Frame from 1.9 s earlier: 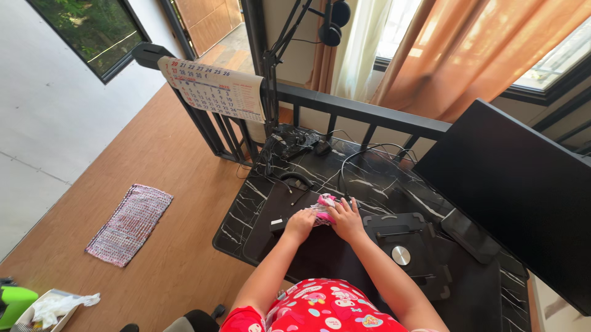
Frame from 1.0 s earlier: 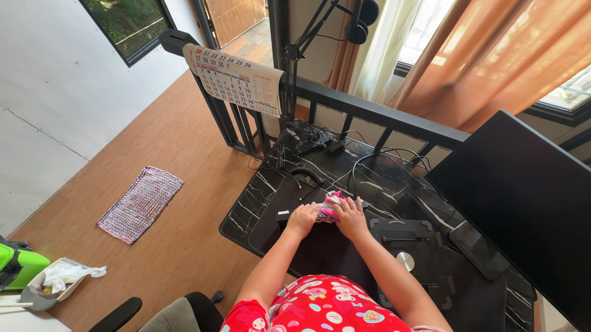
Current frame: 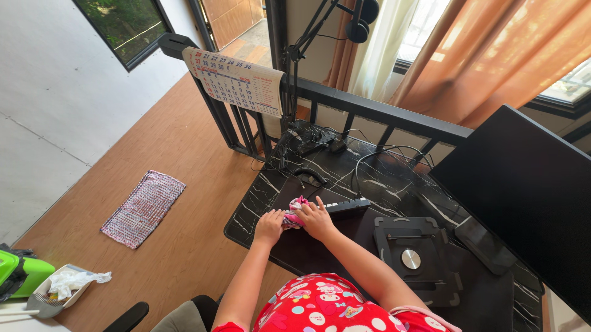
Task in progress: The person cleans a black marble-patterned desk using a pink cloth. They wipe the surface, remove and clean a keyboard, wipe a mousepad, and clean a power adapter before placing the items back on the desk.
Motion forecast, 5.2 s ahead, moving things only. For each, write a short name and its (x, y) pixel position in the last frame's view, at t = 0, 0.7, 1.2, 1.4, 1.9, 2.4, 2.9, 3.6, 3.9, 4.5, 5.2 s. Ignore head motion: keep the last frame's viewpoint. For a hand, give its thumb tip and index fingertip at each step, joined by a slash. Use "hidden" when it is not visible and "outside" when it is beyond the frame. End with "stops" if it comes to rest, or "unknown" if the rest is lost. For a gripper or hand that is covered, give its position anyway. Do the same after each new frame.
pink patterned cloth: (295, 213) (326, 209) (326, 208) (316, 208) (351, 196) (368, 202) (365, 205) (331, 219) (312, 223) (309, 215) (309, 221)
black and white keyboard: (323, 213) (342, 210) (347, 208) (349, 208) (342, 210) (333, 217) stops
left hand: (284, 223)/(284, 209) (318, 230)/(313, 202) (315, 219)/(308, 203) (318, 220)/(313, 204) (316, 216)/(313, 215) (307, 220)/(308, 222) (300, 221)/(292, 217) (317, 232)/(319, 212) (309, 237)/(304, 215) (292, 208)/(288, 209) (302, 238)/(302, 218)
right hand: (304, 225)/(295, 210) (339, 219)/(334, 199) (343, 214)/(343, 203) (319, 208)/(316, 203) (361, 194)/(356, 190) (379, 198)/(374, 194) (372, 203)/(371, 197) (331, 231)/(331, 214) (311, 236)/(307, 222) (322, 210)/(323, 207) (316, 248)/(314, 224)

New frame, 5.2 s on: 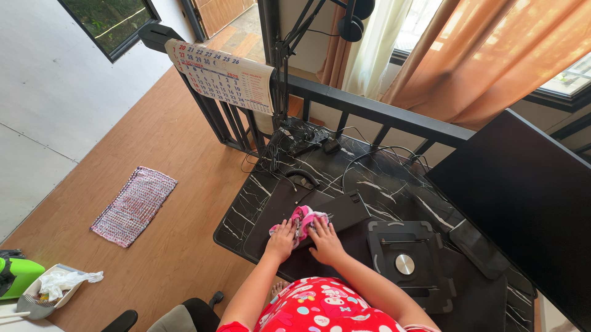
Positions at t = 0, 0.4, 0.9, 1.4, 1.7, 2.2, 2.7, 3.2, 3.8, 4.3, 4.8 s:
pink patterned cloth: (303, 223) (309, 223) (345, 210) (337, 207) (318, 207) (300, 218) (298, 232) (316, 237) (324, 235) (326, 236) (320, 243)
left hand: (296, 240)/(296, 220) (307, 241)/(303, 220) (340, 230)/(341, 204) (336, 225)/(335, 201) (321, 225)/(315, 203) (301, 235)/(294, 214) (299, 247)/(296, 229) (315, 259)/(316, 241) (320, 253)/(315, 228) (318, 242)/(319, 232) (310, 233)/(298, 202)
right hand: (310, 250)/(308, 226) (317, 246)/(314, 225) (349, 228)/(358, 207) (339, 230)/(348, 209) (324, 233)/(330, 212) (306, 244)/(308, 221) (312, 260)/(306, 238) (330, 240)/(329, 235) (343, 211)/(354, 194) (335, 212)/(351, 196) (339, 250)/(330, 235)

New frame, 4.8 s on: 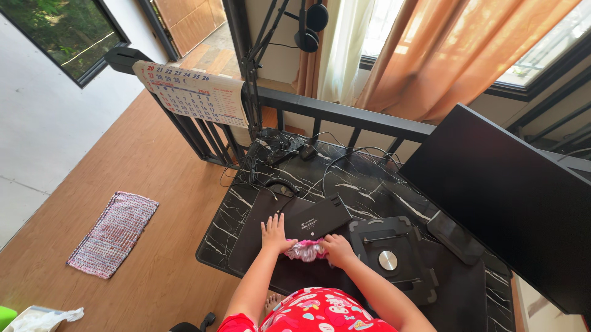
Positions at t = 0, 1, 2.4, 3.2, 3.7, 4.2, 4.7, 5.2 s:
pink patterned cloth: (307, 250) (351, 243) (313, 233) (250, 234) (262, 234) (283, 240) (317, 221) (302, 226)
black and white keyboard: (308, 222) (301, 225) (288, 236) stops
left hand: (296, 242)/(281, 211) (283, 227)/(287, 222) (303, 252)/(303, 231) (253, 258)/(250, 230) (275, 253)/(276, 228) (291, 248)/(302, 233) (301, 227)/(307, 205) (297, 243)/(297, 229)
right hand: (326, 255)/(316, 241) (361, 231)/(353, 225) (305, 247)/(307, 229) (258, 255)/(246, 242) (285, 258)/(270, 246) (303, 257)/(293, 246) (338, 226)/(336, 215) (297, 252)/(298, 231)

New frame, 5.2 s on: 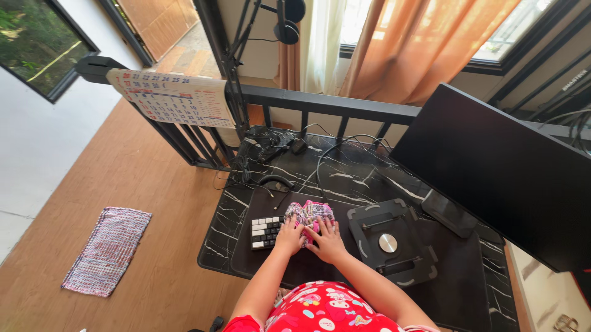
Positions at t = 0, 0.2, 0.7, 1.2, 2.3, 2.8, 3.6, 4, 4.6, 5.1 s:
pink patterned cloth: (309, 220) (306, 219) (273, 226) (271, 229) (331, 237) (322, 224) (285, 228) (262, 232) (274, 227) (301, 223)
left hand: (306, 238)/(304, 224) (295, 230)/(296, 223) (261, 237)/(261, 233) (272, 246)/(261, 225) (332, 245)/(334, 244) (313, 238)/(314, 223) (281, 246)/(276, 232) (264, 251)/(248, 235) (282, 243)/(274, 222) (302, 238)/(301, 219)
right hand: (307, 246)/(306, 225) (303, 241)/(300, 222) (272, 247)/(266, 230) (277, 239)/(271, 232) (342, 241)/(344, 238) (325, 237)/(326, 214) (283, 254)/(282, 227) (267, 253)/(255, 237) (284, 243)/(274, 233) (308, 239)/(300, 228)

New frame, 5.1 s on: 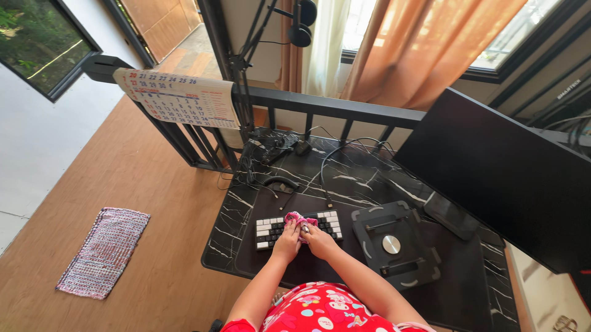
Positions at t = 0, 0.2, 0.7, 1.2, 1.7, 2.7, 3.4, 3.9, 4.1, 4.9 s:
pink patterned cloth: (300, 224) (312, 224) (337, 232) (327, 217) (309, 214) (272, 228) (290, 227) (310, 228) (320, 229) (359, 227)
left hand: (302, 239)/(301, 220) (314, 239)/(313, 221) (338, 246)/(341, 229) (302, 245)/(292, 226) (284, 248)/(286, 236) (279, 247)/(263, 222) (295, 240)/(285, 221) (317, 242)/(308, 218) (329, 237)/(321, 220) (307, 249)/(299, 207)
right hand: (307, 240)/(299, 229) (319, 242)/(311, 230) (344, 250)/(335, 238) (331, 228)/(329, 215) (307, 224)/(302, 215) (272, 256)/(270, 222) (292, 249)/(290, 222) (315, 249)/(315, 226) (322, 251)/(326, 227) (355, 227)/(364, 217)

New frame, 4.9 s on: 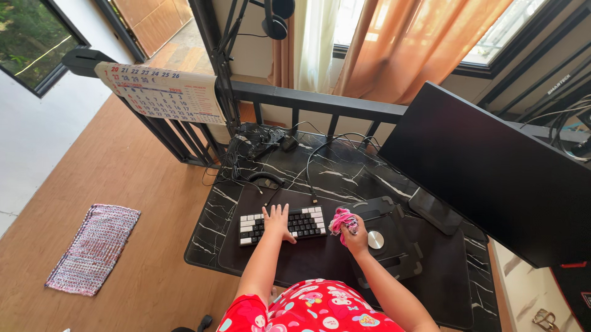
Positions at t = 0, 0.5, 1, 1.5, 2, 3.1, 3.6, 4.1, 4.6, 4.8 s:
pink patterned cloth: (344, 222) (341, 215) (315, 217) (303, 219) (292, 221) (245, 220) (255, 223) (272, 223) (318, 220) (310, 220)
left hand: (293, 244)/(285, 203) (296, 245)/(289, 210) (293, 236)/(289, 217) (256, 228)/(253, 221) (257, 229)/(254, 223) (243, 227)/(238, 216) (249, 231)/(250, 221) (270, 233)/(259, 212) (266, 231)/(255, 212) (267, 231)/(253, 210)
right hand: (340, 222)/(349, 212) (338, 218)/(348, 206) (322, 227)/(318, 210) (313, 229)/(306, 213) (301, 227)/(296, 212) (252, 229)/(244, 214) (267, 231)/(258, 215) (285, 232)/(278, 215) (327, 231)/(322, 212) (320, 228)/(314, 212)

